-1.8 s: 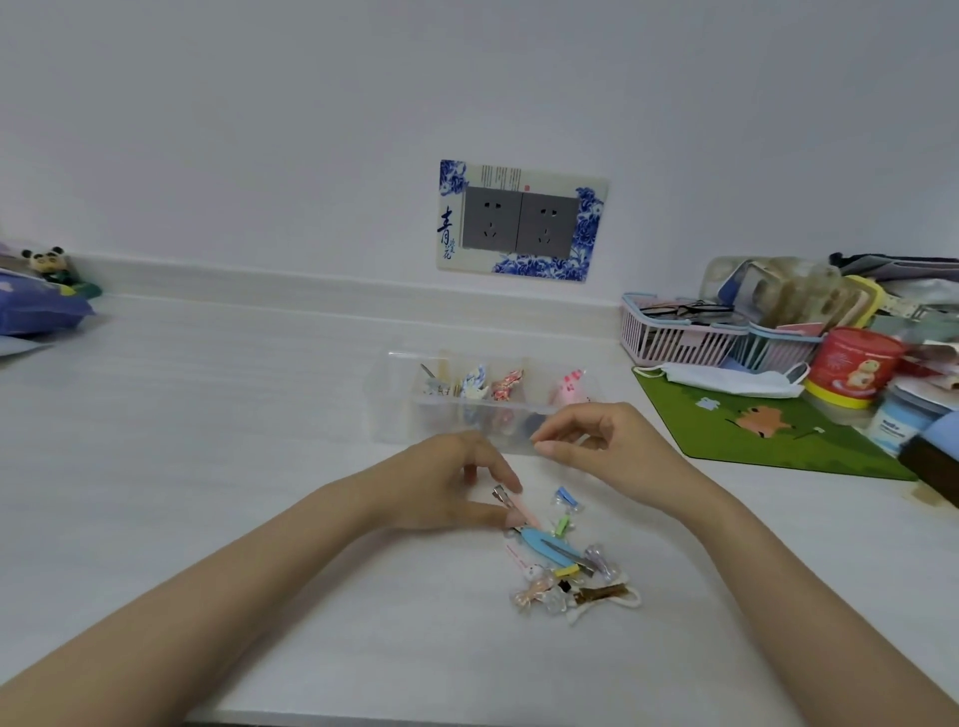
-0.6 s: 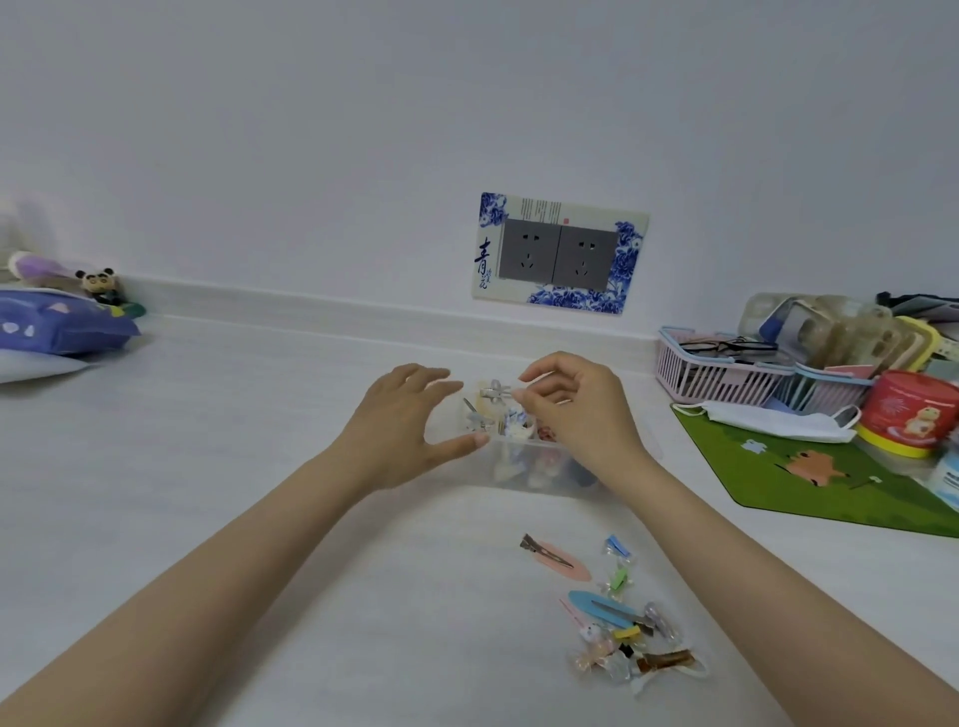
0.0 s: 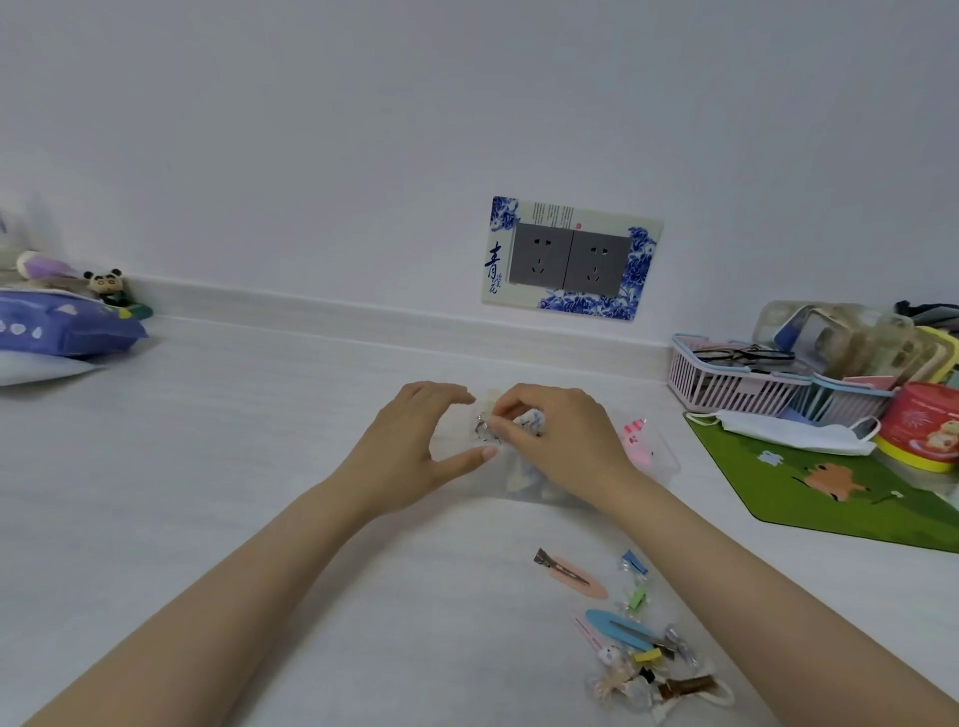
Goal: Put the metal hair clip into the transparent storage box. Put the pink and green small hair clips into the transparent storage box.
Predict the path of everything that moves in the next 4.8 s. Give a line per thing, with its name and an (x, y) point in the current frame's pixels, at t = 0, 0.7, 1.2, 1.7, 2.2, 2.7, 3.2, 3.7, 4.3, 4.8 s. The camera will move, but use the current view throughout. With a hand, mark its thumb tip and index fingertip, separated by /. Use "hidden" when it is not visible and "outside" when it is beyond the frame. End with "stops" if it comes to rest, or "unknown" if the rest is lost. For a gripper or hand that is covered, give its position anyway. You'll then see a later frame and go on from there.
flat pink oval hair clip: (569, 574) (569, 574) (567, 569) (536, 411) (498, 419) stops
small blue hair clip: (634, 564) (634, 564) (634, 564) (634, 564) (634, 564) (634, 564) (647, 569) (649, 458) hidden hidden
small green hair clip: (637, 598) (637, 598) (637, 598) (637, 598) (637, 598) (637, 598) (646, 601) (571, 562) (584, 497) (599, 495)
left hand: (490, 451)/(478, 400) (529, 482)/(523, 452) (546, 556)/(538, 546) (481, 453)/(469, 408) (489, 466)/(483, 411) (526, 487)/(528, 453) (666, 596)/(648, 568) (600, 548)/(588, 549) (585, 503)/(584, 494) (591, 489)/(586, 471)
right hand: (493, 413)/(492, 415) (581, 500)/(578, 503) (574, 569)/(572, 562) (544, 385)/(555, 382) (501, 375)/(495, 400) (586, 431)/(572, 445) (635, 565)/(625, 554) (646, 464)/(654, 457) (622, 479)/(620, 464) (596, 515)/(593, 493)

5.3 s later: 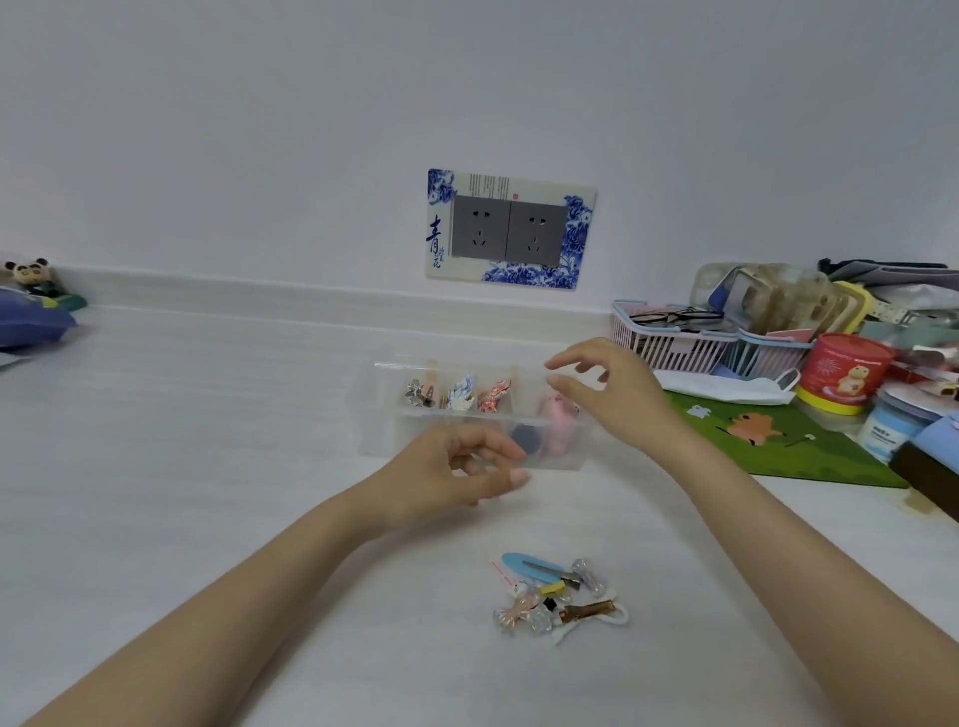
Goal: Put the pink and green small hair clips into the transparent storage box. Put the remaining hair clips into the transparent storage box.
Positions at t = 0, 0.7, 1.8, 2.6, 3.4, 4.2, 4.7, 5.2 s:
translucent lilac hair clip: (587, 576) (572, 533) hidden hidden hidden hidden hidden hidden
small yellow hair clip: (553, 589) (553, 589) (553, 589) (524, 519) (536, 405) hidden hidden hidden
small black and clear hair clip: (545, 610) (545, 610) (545, 610) (545, 610) (499, 519) (521, 415) hidden hidden
flat blue oval hair clip: (538, 570) (522, 523) (518, 497) (518, 497) (518, 497) (518, 497) (518, 497) (506, 488)
thin pink and white hair clip: (511, 582) hidden hidden (486, 516) (476, 514) (465, 516) stops
left hand: (524, 475)/(526, 461) (539, 552)/(527, 519) (497, 498)/(494, 488) (505, 536)/(507, 517) (515, 533)/(516, 511) (499, 434)/(494, 416) (493, 467)/(508, 472) (497, 490)/(503, 480)
right hand: (548, 380)/(544, 369) (567, 565)/(552, 526) (542, 392)/(533, 386) (521, 515)/(529, 512) (537, 391)/(536, 393) (526, 409)/(531, 398) (527, 451)/(522, 448) (525, 488)/(520, 489)

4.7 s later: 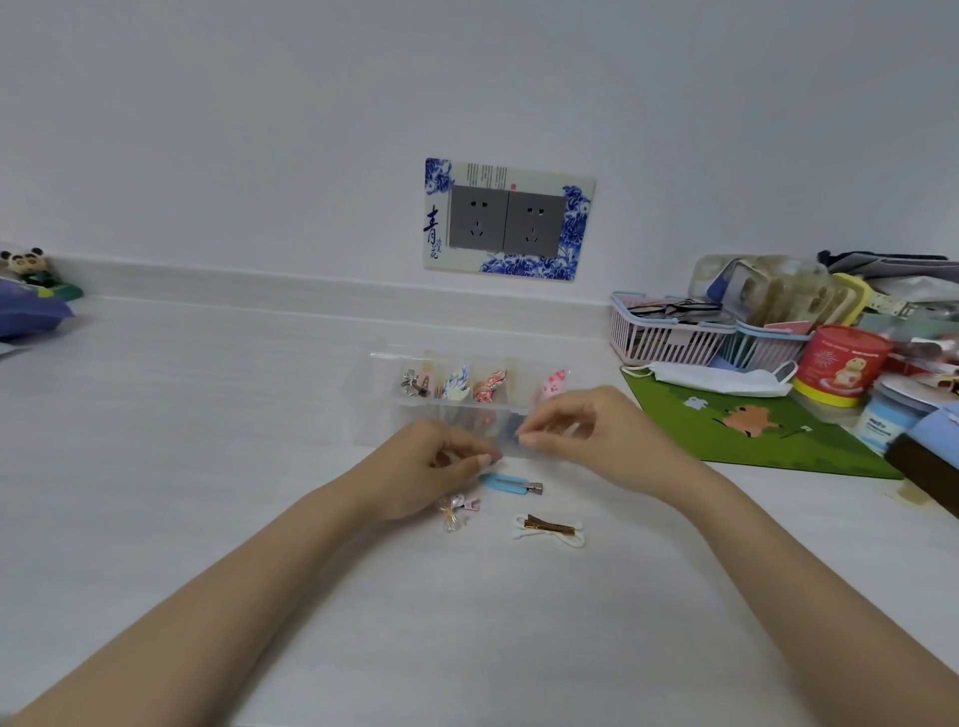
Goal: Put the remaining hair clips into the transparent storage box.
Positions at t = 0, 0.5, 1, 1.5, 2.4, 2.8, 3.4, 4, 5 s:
flat blue oval hair clip: (509, 484) (500, 477) (522, 394) (524, 363) hidden hidden hidden hidden hidden
thin pink and white hair clip: (469, 504) (469, 504) (469, 504) (469, 504) (469, 504) (469, 504) (457, 499) (484, 444) (522, 392)
left hand: (488, 457)/(503, 462) (492, 480)/(498, 470) (489, 429)/(494, 421) (470, 415)/(472, 422) (418, 479)/(434, 480) (428, 472)/(443, 471) (460, 500)/(458, 495) (469, 436)/(474, 436) (481, 423)/(486, 381)
right hand: (521, 440)/(517, 437) (519, 478)/(515, 479) (543, 382)/(552, 372) (534, 342)/(520, 351) (443, 515)/(439, 482) (447, 528)/(451, 515) (532, 359)/(528, 356) (490, 449)/(482, 430) (526, 359)/(523, 359)

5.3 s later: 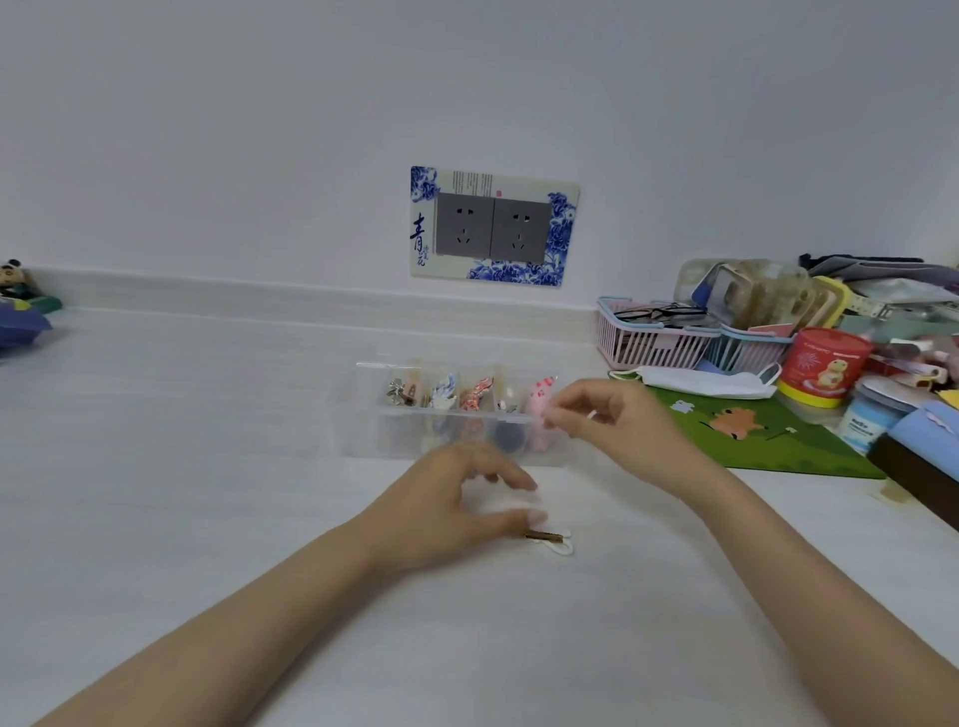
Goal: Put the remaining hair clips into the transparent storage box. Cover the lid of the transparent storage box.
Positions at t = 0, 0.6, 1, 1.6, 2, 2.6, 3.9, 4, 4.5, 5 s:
white bow hair clip with gold clasp: (547, 538) (509, 479) (535, 368) (514, 401) (514, 401) (514, 401) hidden hidden hidden hidden
transparent storage box: (460, 420) (460, 420) (460, 420) (460, 420) (460, 420) (460, 420) (489, 389) (506, 375) (530, 340) (530, 332)
transparent lid with yellow handle: hidden hidden hidden hidden (456, 357) (458, 341) (489, 354) (505, 342) (531, 312) (530, 307)
left hand: (542, 514)/(536, 489) (504, 474)/(507, 485) (462, 420)/(465, 374) (429, 365)/(405, 318) (396, 339)/(382, 360) (383, 309)/(371, 324) (466, 373)/(466, 344) (481, 362)/(485, 333) (510, 326)/(513, 305) (516, 321)/(509, 292)
right hand: (546, 417)/(541, 419) (519, 478)/(515, 458) (537, 343)/(536, 340) (540, 352)/(565, 338) (527, 353)/(538, 365) (544, 326)/(540, 330) (512, 405)/(518, 353) (531, 392)/(534, 336) (552, 348)/(554, 308) (545, 343)/(554, 301)

